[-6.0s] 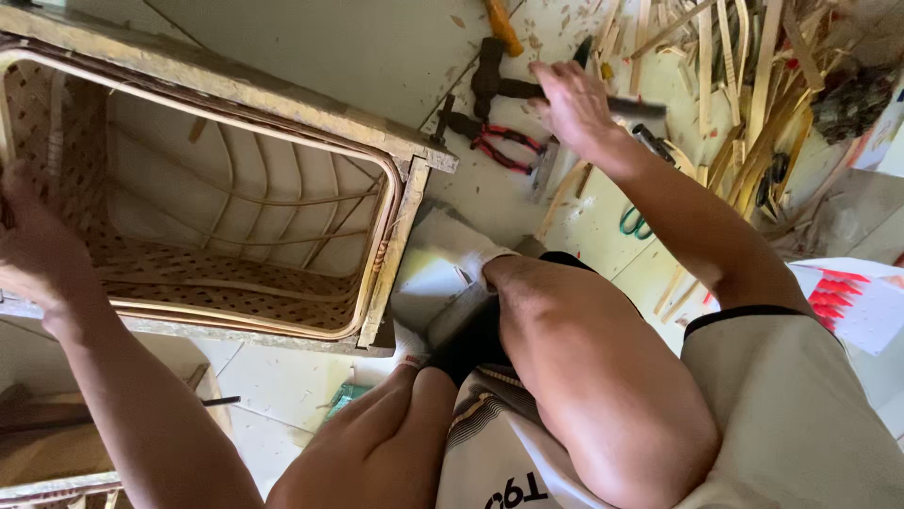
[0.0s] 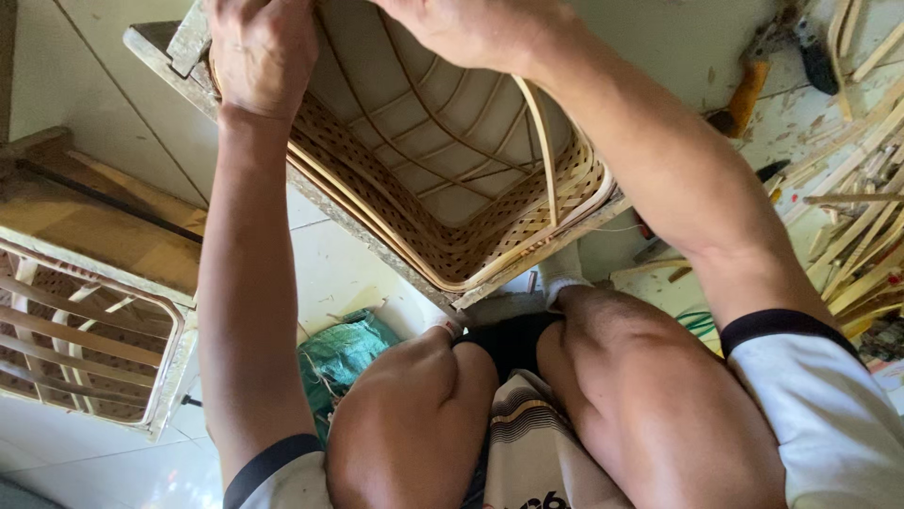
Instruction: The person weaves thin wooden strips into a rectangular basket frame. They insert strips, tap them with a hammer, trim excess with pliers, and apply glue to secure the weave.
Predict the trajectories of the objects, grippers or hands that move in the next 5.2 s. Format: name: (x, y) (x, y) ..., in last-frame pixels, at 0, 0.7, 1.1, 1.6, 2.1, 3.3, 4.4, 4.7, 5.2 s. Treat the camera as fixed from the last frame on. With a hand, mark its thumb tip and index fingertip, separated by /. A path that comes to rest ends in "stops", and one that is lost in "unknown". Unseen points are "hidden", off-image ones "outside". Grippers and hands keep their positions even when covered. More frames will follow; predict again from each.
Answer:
woven basket in wooden frame: hidden (417, 120) (421, 117) (409, 117) (361, 103) (432, 107) (425, 107) (426, 108) (420, 117)
red-handled pliers: (643, 226) (643, 226) (643, 226) (643, 226) (643, 226) outside outside outside (409, 50)

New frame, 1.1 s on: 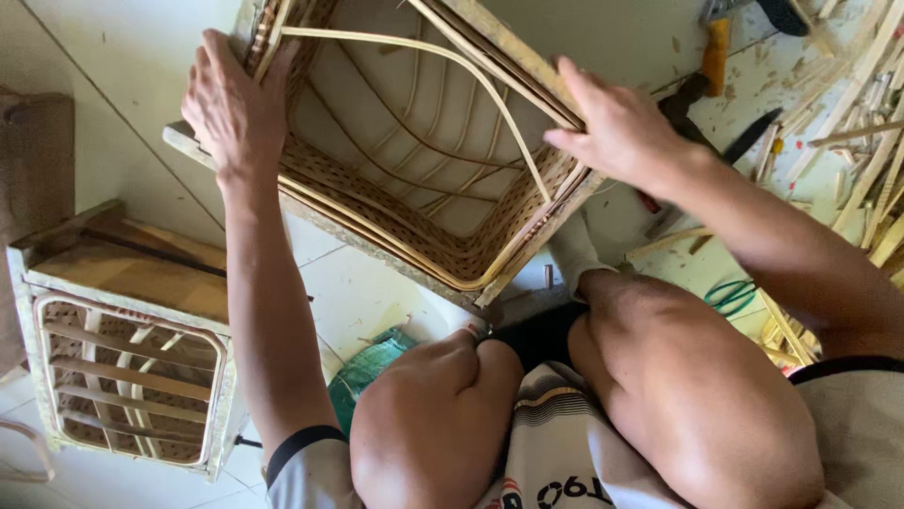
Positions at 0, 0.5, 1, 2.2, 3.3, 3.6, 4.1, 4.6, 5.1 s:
woven basket in wooden frame: (410, 124) (402, 131) (359, 130) (419, 114) (410, 112) (413, 115) (406, 121) (418, 119) (401, 127)
red-handled pliers: (650, 198) (650, 198) (650, 198) outside outside outside (389, 52) (363, 49) (727, 177)
left hand: (289, 47)/(233, 47) (277, 53)/(234, 53) (248, 70)/(181, 39) (282, 14)/outside outside outside (302, 91)/(206, 13) (300, 47)/(250, 52) (252, 83)/(203, 87)
right hand: (557, 125)/(564, 73) (704, 174)/(719, 145) (644, 186)/(673, 152) (408, 43)/(413, 40) (409, 37)/(406, 26) (411, 29)/(411, 28) (419, 107)/(410, 91) (380, 99)/(391, 91) (705, 237)/(696, 193)

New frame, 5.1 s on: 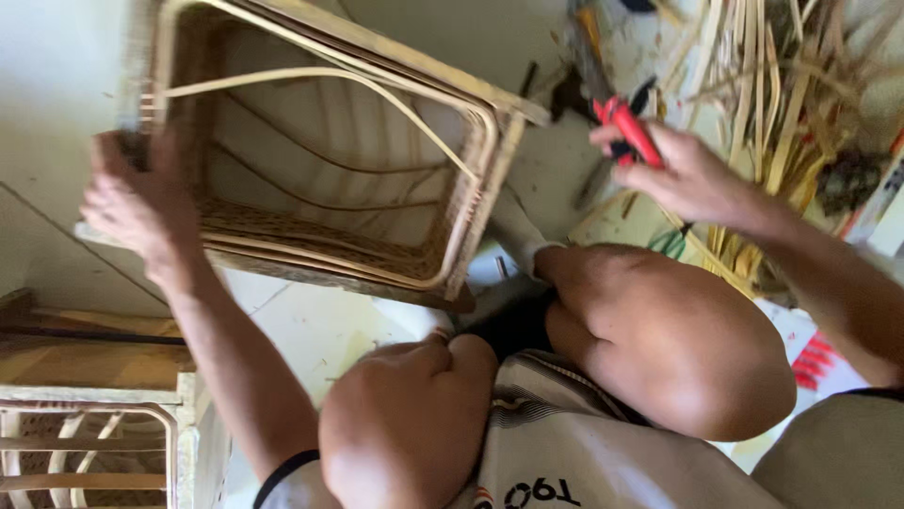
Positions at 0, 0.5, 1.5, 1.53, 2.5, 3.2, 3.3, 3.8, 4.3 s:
woven basket in wooden frame: (325, 148) (311, 168) (307, 155) (305, 158) (321, 167) (308, 162) (312, 161) (335, 151) (334, 151)
ball-peen hammer: (582, 102) (582, 102) (595, 113) (596, 112) (537, 222) (568, 157) (590, 142) (607, 190) (616, 129)
red-handled pliers: (619, 122) (512, 206) (550, 165) stops
left hand: (162, 129)/(108, 140) (437, 286)/(419, 270) (452, 246)/(440, 241) (452, 246)/(441, 240) (460, 250)/(446, 239) (461, 240)/(448, 235) (426, 222)/(423, 210) (182, 125)/(130, 123) (177, 146)/(151, 184)
right hand: (616, 175)/(597, 140) (546, 219)/(557, 211) (575, 113)/(590, 92) (579, 113)/(593, 95) (528, 233)/(511, 209) (557, 165)/(562, 158) (582, 151)/(580, 146) (595, 195)/(598, 179) (608, 140)/(606, 128)

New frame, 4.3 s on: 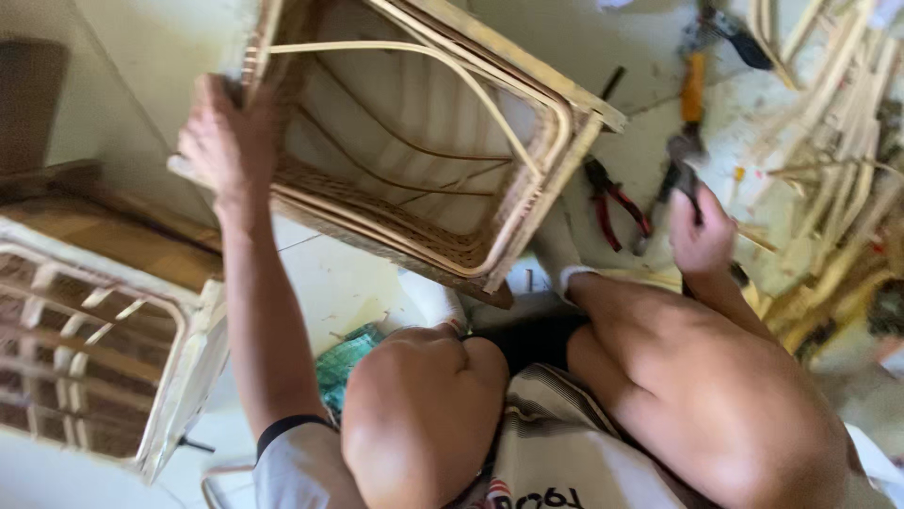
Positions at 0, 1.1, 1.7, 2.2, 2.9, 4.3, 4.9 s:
woven basket in wooden frame: (407, 130) (418, 128) (409, 123) (405, 122) (409, 129) (389, 139) (413, 130)
ball-peen hammer: (691, 191) (653, 185) stops
red-handled pliers: (610, 201) (708, 185) outside outside (318, 30) (639, 195) (398, 145)
left hand: (267, 83)/(233, 111) (270, 31)/(219, 7) (268, 39)/(250, 25) (273, 40)/(263, 34) (315, 54)/(259, 36) (244, 148)/(226, 164) (268, 115)/(246, 146)
right hand: (677, 199)/(678, 186) (687, 208)/(687, 193) (382, 41)/(382, 33) (394, 24)/(401, 20) (392, 67)/(386, 55) (629, 208)/(640, 210) (477, 172)/(450, 150)

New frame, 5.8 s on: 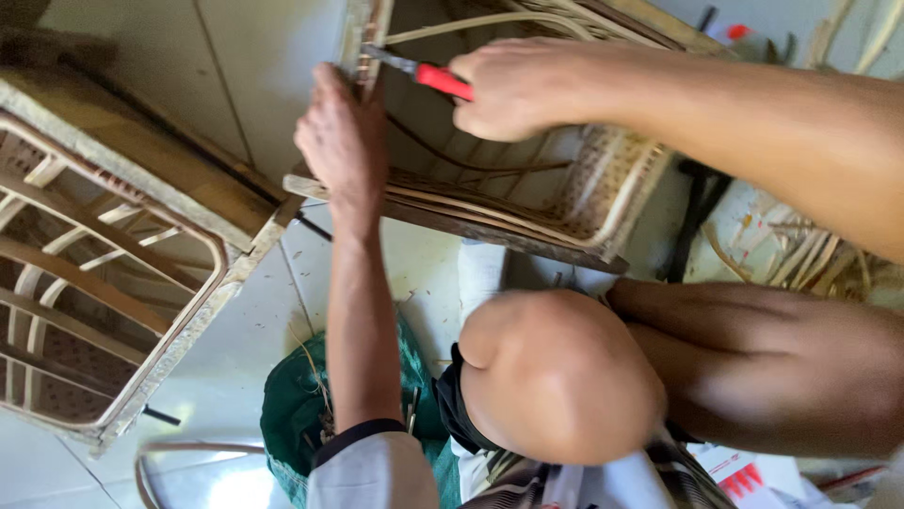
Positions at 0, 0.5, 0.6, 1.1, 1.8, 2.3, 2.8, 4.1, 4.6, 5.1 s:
woven basket in wooden frame: (501, 134) (462, 123) (437, 130) (476, 107) (529, 89) (543, 91) (522, 101) (486, 97) (488, 93) (518, 87)
ball-peen hammer: (692, 212) (692, 212) (692, 212) (677, 225) (624, 104) (461, 113) (495, 165) (737, 246) (745, 219) (712, 205)
red-handled pliers: (431, 76) (746, 227) (691, 241) (662, 218) stops
left hand: (374, 77)/(338, 95) (442, 241)/(427, 187) (435, 269)/(428, 209) (469, 242)/(468, 199) (401, 132)/(349, 106) (403, 138)/(371, 127) (394, 141)/(361, 136) (534, 240)/(536, 188) (534, 239)/(533, 198) (524, 123)/(534, 84)
right hand: (465, 120)/(470, 98) (694, 235)/(709, 248) (651, 251)/(660, 258) (649, 220)/(669, 211) (586, 135)/(582, 135) (447, 131)/(446, 108) (479, 128)/(446, 132) (671, 253)/(681, 234) (678, 228)/(682, 214) (673, 209)/(691, 193)

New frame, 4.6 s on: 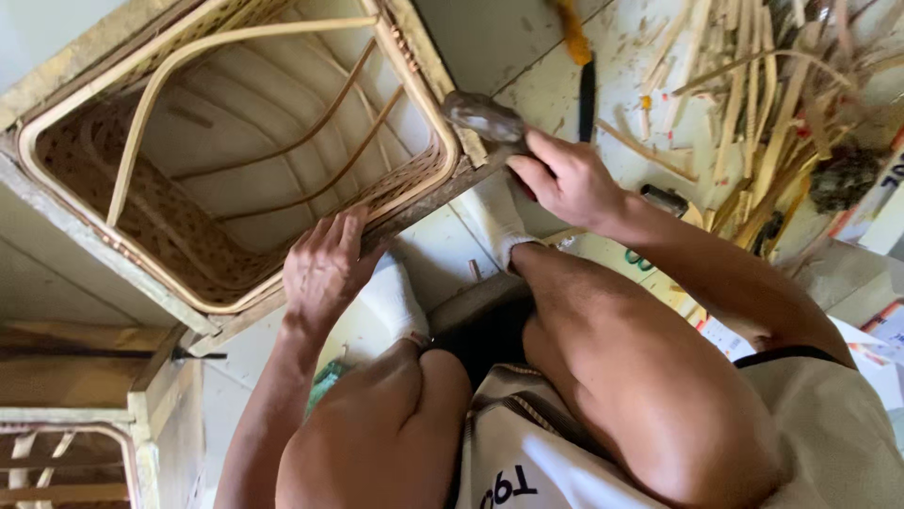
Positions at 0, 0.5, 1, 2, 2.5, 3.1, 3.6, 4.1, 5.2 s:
woven basket in wooden frame: (240, 148) (245, 136) (247, 146) (260, 133) (277, 142) (283, 136) (284, 93) (290, 88) (232, 149)
ball-peen hammer: (525, 144) (551, 113) (541, 133) (543, 115) stops
thin curved wooden strip: hidden hidden hidden hidden hidden (345, 55) (347, 39) (353, 33) (221, 118)
left hand: (391, 244)/(360, 210) (281, 161)/(261, 121) (210, 23)/outside (157, 237)/(163, 261) (168, 236)/(137, 241) (169, 238)/(124, 236) (155, 212)/(90, 205) (163, 211)/(126, 185) (174, 304)/(160, 300)
right hand: (514, 163)/(515, 144) (546, 120)/(554, 94) (537, 146)/(543, 129) unknown

